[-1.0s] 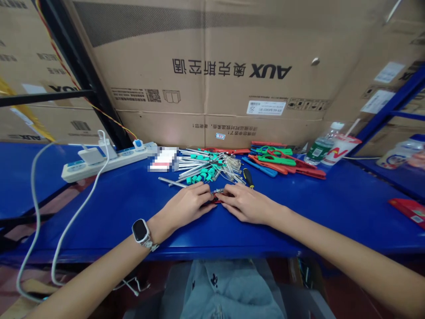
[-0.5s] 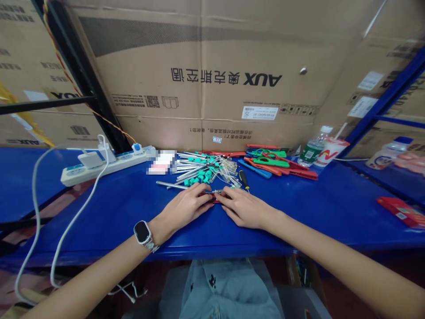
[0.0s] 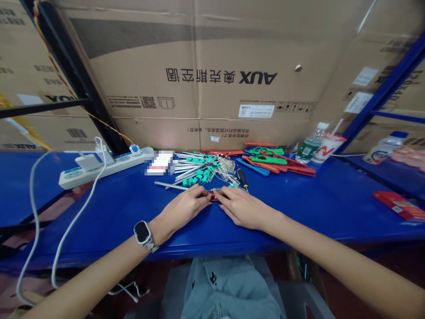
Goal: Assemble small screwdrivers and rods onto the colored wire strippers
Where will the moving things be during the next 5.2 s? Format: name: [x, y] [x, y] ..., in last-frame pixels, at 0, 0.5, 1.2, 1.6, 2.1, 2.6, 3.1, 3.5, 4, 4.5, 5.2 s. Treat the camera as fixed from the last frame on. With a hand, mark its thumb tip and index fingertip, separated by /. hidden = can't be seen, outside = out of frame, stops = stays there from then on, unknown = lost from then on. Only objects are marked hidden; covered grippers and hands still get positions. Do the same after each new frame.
left hand: [211, 202]/[211, 203] [210, 200]/[215, 199] [209, 197]/[211, 203] [208, 205]/[213, 203] [211, 200]/[212, 202] [210, 200]/[209, 203] [210, 200]/[211, 199] [216, 193]/[214, 188] [214, 201]/[214, 190] [212, 199]/[213, 194] [212, 197]/[215, 188]
right hand: [220, 207]/[214, 195] [219, 207]/[214, 197] [219, 208]/[213, 195] [219, 208]/[212, 197] [221, 200]/[211, 197] [217, 190]/[218, 190] [218, 194]/[218, 192] [218, 191]/[217, 189] [220, 194]/[219, 192] [220, 194]/[215, 193] [218, 203]/[213, 189]

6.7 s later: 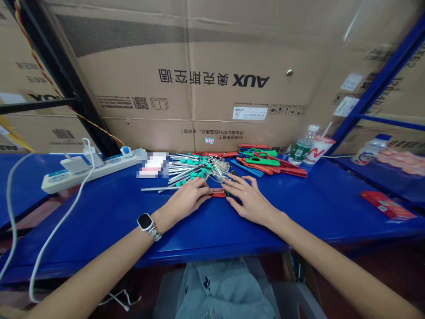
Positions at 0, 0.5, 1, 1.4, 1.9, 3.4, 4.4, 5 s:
red lighter body with metal tube: [216, 193] [214, 192] [204, 193] stops
left hand: [211, 195]/[214, 195] [212, 195]/[216, 182] [186, 192]/[192, 189] [186, 192]/[192, 189] [187, 193]/[194, 193] [202, 191]/[204, 198] [202, 192]/[203, 196] [199, 192]/[199, 198]
right hand: [228, 197]/[219, 187] [219, 193]/[222, 192] [209, 198]/[207, 192] [211, 196]/[209, 191] [214, 198]/[210, 194] [209, 191]/[207, 194] [210, 190]/[209, 194] [212, 189]/[209, 194]

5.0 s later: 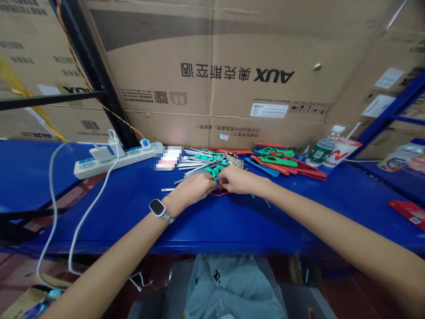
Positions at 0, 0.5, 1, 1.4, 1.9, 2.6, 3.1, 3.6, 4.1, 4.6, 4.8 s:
left hand: [214, 187]/[213, 193] [215, 184]/[215, 189] [218, 182]/[215, 189] [207, 189]/[217, 190] [207, 192]/[211, 193] [208, 192]/[212, 192] [208, 192]/[212, 192] [207, 192]/[213, 192] [204, 190]/[214, 188] [202, 192]/[213, 189] [200, 192]/[211, 188]
right hand: [227, 186]/[223, 190] [225, 186]/[223, 190] [224, 186]/[223, 191] [221, 194]/[222, 196] [222, 194]/[219, 194] [225, 186]/[223, 189] [224, 184]/[223, 190] [224, 188]/[226, 196] [224, 189]/[224, 195] [225, 185]/[222, 192] [229, 181]/[227, 188]

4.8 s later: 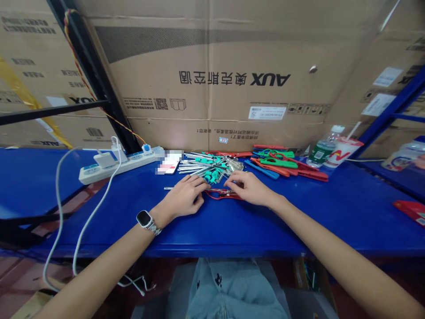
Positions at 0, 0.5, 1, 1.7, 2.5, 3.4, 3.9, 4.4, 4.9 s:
small green plastic trigger: hidden hidden hidden [210, 174] [214, 172] [220, 171] [223, 172] stops
left hand: [200, 195]/[211, 191] [219, 172]/[224, 173] [205, 171]/[210, 173] [204, 173]/[208, 174] [220, 176]/[219, 171] [221, 164]/[215, 180] [229, 177]/[222, 178] [225, 181]/[222, 176] [223, 170]/[221, 177]
right hand: [228, 184]/[226, 191] [236, 179]/[236, 185] [233, 179]/[230, 183] [217, 181]/[212, 178] [215, 172]/[217, 174] [223, 172]/[224, 171] [223, 171]/[221, 168] [219, 174]/[218, 177] [222, 173]/[223, 168]

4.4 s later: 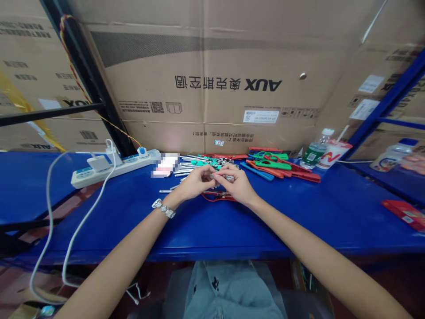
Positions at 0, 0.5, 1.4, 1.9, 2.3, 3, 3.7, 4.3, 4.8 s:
small green plastic trigger: [218, 176] [217, 177] [210, 194] [213, 195] [214, 195] [216, 194] [216, 193] [214, 192] [218, 193]
left hand: [221, 183]/[217, 179] [219, 172]/[217, 179] [207, 193]/[211, 195] [209, 193]/[213, 195] [209, 194]/[211, 191] [208, 200]/[210, 201] [209, 198]/[210, 202] [210, 198]/[210, 202] [210, 193]/[213, 192]
right hand: [214, 176]/[213, 179] [218, 175]/[218, 171] [222, 193]/[219, 185] [222, 194]/[219, 187] [222, 193]/[221, 187] [216, 196]/[216, 194] [217, 194]/[218, 194] [216, 194]/[217, 196] [227, 192]/[221, 188]

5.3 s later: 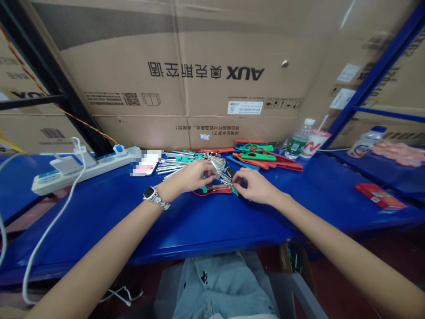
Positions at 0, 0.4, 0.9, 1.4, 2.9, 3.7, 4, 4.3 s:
red lighter body with metal tube: [214, 190] [212, 189] [209, 190] [209, 190] [202, 191] stops
red plastic cover shell: hidden hidden hidden [204, 151] [209, 186] [206, 188] stops
left hand: [216, 177]/[215, 180] [216, 173]/[214, 177] [194, 157]/[195, 160] [195, 152]/[195, 148] [183, 192]/[186, 191] [184, 195]/[189, 190] [189, 192]/[189, 192] [187, 192]/[188, 192]
right hand: [235, 185]/[232, 185] [234, 189]/[234, 189] [223, 164]/[220, 166] [206, 154]/[207, 150] [210, 192]/[207, 184] [199, 198]/[196, 190] stops

